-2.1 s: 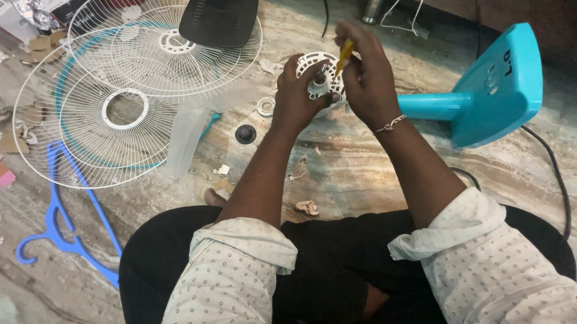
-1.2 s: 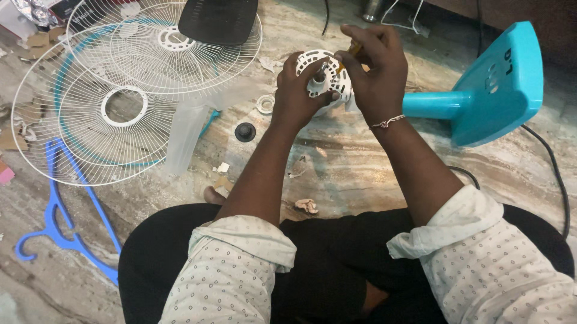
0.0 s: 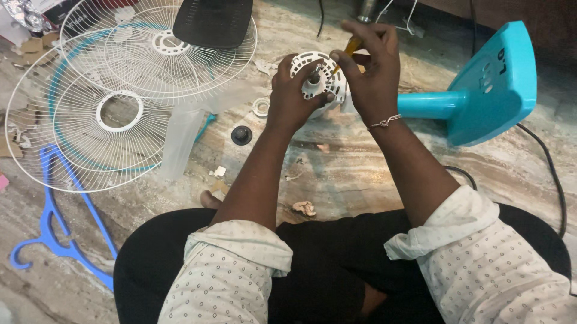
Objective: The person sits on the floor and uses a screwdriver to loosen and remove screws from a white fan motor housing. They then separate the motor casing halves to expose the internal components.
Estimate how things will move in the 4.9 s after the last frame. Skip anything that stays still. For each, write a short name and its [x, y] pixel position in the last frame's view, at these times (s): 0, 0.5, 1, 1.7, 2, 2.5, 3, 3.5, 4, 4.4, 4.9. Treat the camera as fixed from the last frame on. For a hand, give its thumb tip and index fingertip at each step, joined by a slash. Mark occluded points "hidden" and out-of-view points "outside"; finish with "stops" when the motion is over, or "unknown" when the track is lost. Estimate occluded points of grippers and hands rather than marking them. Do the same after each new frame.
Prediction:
yellow-handled screwdriver: [345, 54] [341, 53] [338, 58] [334, 57] [335, 60] [338, 60] [336, 60] [337, 55] [335, 60] [338, 58] [347, 70]
right hand: [336, 54]/[345, 24] [332, 57]/[336, 29] [332, 62]/[330, 36] [324, 65]/[326, 41] [336, 58]/[334, 23] [335, 59]/[333, 26] [330, 57]/[332, 33] [327, 64]/[325, 37] [336, 59]/[328, 36] [335, 62]/[329, 35] [337, 71]/[336, 49]

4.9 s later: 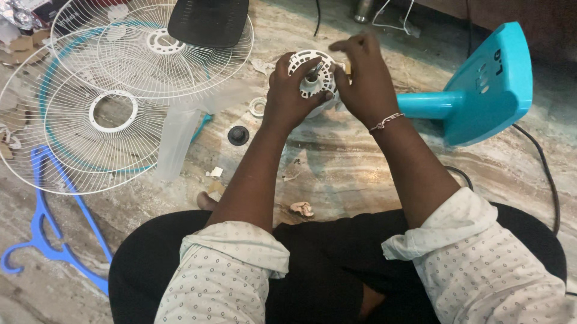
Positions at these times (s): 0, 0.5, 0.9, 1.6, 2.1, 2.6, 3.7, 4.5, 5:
yellow-handled screwdriver: [346, 69] [342, 81] hidden hidden hidden hidden hidden hidden hidden
left hand: [332, 99]/[317, 63] [330, 96]/[322, 58] [329, 96]/[320, 58] [331, 104]/[326, 64] [328, 102]/[325, 63] [329, 103]/[325, 64] [330, 104]/[334, 69] stops
right hand: [336, 70]/[335, 49] [329, 85]/[332, 77] [326, 81]/[333, 76] [330, 88]/[337, 81] [331, 85]/[340, 81] [330, 92]/[341, 81] [331, 95]/[347, 86] [332, 95]/[343, 87] [333, 93]/[345, 83]

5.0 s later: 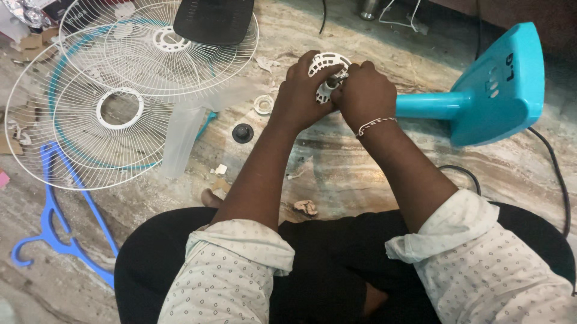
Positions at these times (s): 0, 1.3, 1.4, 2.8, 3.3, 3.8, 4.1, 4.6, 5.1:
yellow-handled screwdriver: hidden hidden [363, 83] [346, 59] [344, 60] stops
left hand: [339, 105]/[339, 67] [336, 101]/[330, 66] [335, 93]/[328, 66] [331, 90]/[322, 73] [329, 88]/[323, 73] stops
right hand: [338, 92]/[351, 81] [346, 76]/[356, 68] [356, 64]/[360, 50] [340, 46]/[350, 26] [336, 46]/[349, 27] [336, 47]/[348, 28] [335, 48]/[348, 28] [335, 51]/[342, 28] [332, 51]/[336, 33]

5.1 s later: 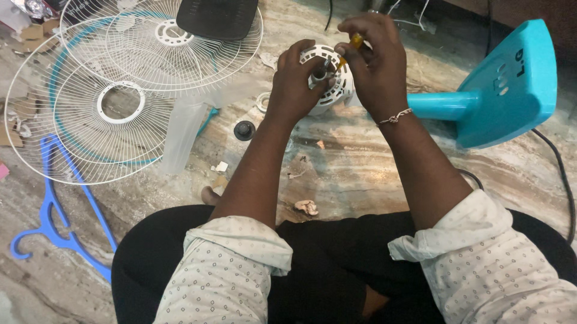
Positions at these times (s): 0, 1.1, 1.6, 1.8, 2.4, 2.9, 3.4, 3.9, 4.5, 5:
yellow-handled screwdriver: [346, 56] [343, 48] [374, 37] [392, 37] [356, 66] [357, 63] [352, 66] stops
white fan motor housing: [327, 77] [327, 77] [328, 76] [329, 79] [327, 80] [327, 80] [321, 77] [318, 76] stops
left hand: [332, 82]/[324, 69] [329, 86]/[322, 76] [330, 81]/[325, 72] [330, 77]/[323, 75] [332, 69]/[326, 65] [333, 68]/[331, 61] [339, 46]/[331, 41] [285, 51]/[285, 54] [298, 150]/[298, 149] [299, 143]/[295, 143]
right hand: [338, 46]/[343, 27] [338, 54]/[343, 24] [376, 38]/[381, 10] [389, 38]/[397, 3] [356, 77]/[353, 54] [353, 75]/[353, 51] [349, 75]/[343, 53] [350, 73]/[343, 60] stops

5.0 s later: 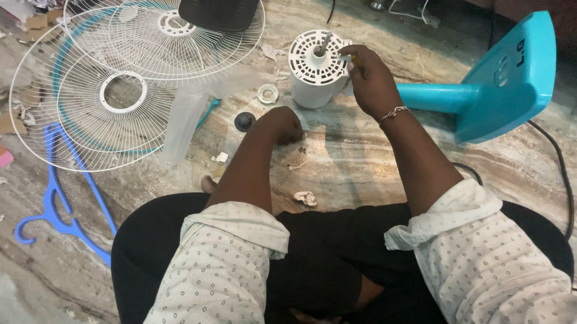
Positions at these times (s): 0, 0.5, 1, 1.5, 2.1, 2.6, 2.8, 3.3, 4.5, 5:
yellow-handled screwdriver: [353, 59] [355, 58] [378, 45] [349, 37] [342, 47] [342, 48] [342, 49] [340, 47] [332, 48] [323, 53]
white fan motor housing: [317, 67] [319, 68] [331, 69] [346, 75] [338, 70] [338, 70] [338, 71] [335, 70] [329, 71] [324, 72]
left hand: [300, 137]/[295, 137] [304, 49]/[289, 39] [340, 100]/[311, 39] [353, 106]/[333, 42] [347, 101]/[322, 39] [349, 103]/[323, 39] [347, 103]/[323, 38] [346, 102]/[320, 39] [339, 104]/[316, 42] [339, 103]/[317, 38]
right hand: [349, 66]/[344, 54] [349, 67]/[353, 46] [363, 40]/[368, 27] [345, 32]/outside [341, 43]/[355, 16] [340, 41]/[355, 18] [339, 43]/[355, 21] [339, 44]/[347, 22] [331, 48]/[331, 10] [313, 58]/[318, 33]

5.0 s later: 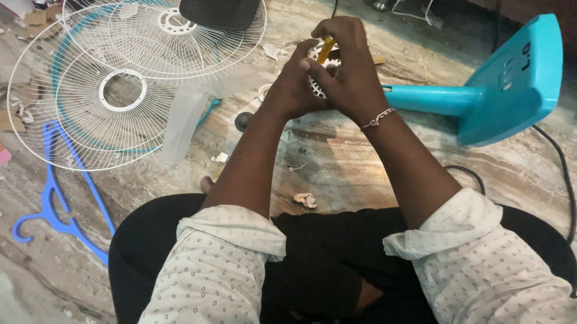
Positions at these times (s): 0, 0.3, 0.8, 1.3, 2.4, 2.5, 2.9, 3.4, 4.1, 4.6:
yellow-handled screwdriver: [324, 54] [335, 46] [332, 47] [334, 44] [331, 46] [330, 49] [323, 52] [319, 61] [336, 40] [317, 36]
white fan motor housing: [325, 73] [335, 76] [330, 76] [335, 78] [329, 75] [327, 72] [324, 74] [331, 87] [318, 87] [321, 82]
left hand: [340, 104]/[318, 38] [343, 108]/[328, 45] [339, 106]/[321, 44] [341, 110]/[328, 46] [339, 108]/[321, 45] [339, 107]/[318, 44] [339, 107]/[319, 37] [339, 118]/[329, 44] [346, 52]/[332, 31] [324, 40]/[323, 9]
right hand: [314, 59]/[319, 33] [323, 48]/[332, 12] [330, 50]/[331, 5] [322, 54]/[331, 16] [325, 50]/[326, 14] [328, 50]/[327, 7] [319, 58]/[309, 20] [322, 67]/[303, 34] [333, 57]/[347, 14] [321, 82]/[327, 49]

